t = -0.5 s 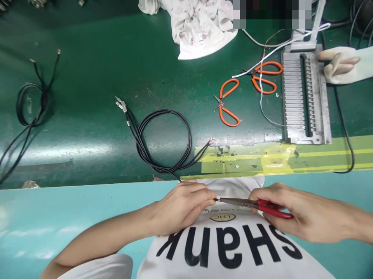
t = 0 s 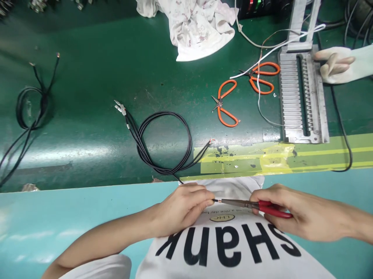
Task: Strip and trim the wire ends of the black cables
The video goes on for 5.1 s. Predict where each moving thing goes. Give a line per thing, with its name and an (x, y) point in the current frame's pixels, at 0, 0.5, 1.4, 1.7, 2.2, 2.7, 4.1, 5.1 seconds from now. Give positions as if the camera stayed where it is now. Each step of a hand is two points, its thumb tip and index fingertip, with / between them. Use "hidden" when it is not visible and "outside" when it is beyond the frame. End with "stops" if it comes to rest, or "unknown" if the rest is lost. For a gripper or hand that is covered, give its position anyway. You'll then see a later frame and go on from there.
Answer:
red-handled needle-nose pliers: (254, 205) (254, 199) (247, 144) (243, 136) (246, 132) stops
coiled black cable with metal terminals: (164, 152) (163, 153) (164, 149) (165, 144) (168, 143) (168, 143) (165, 142) (167, 145)
left hand: (210, 202)/(217, 203) (211, 197)/(219, 198) (214, 166)/(219, 170) (223, 155)/(225, 158) (227, 152)/(227, 154) (226, 150)/(225, 160) (219, 148)/(219, 158) (228, 148)/(230, 153)
right hand: (267, 219)/(256, 213) (260, 210)/(254, 212) (247, 166)/(248, 143) (240, 153)/(237, 135) (231, 148)/(229, 149) (228, 147)/(228, 149) (223, 145)/(218, 144) (239, 176)/(229, 177)

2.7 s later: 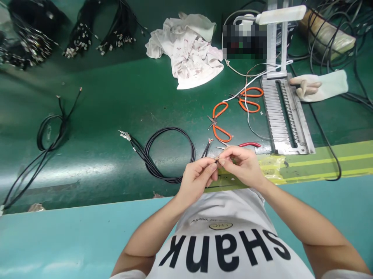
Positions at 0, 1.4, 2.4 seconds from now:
left hand: (218, 164)/(219, 173) (212, 163)/(213, 172) (219, 163)/(223, 166)
right hand: (220, 161)/(220, 163) (216, 159)/(212, 159) (233, 187)/(224, 189)

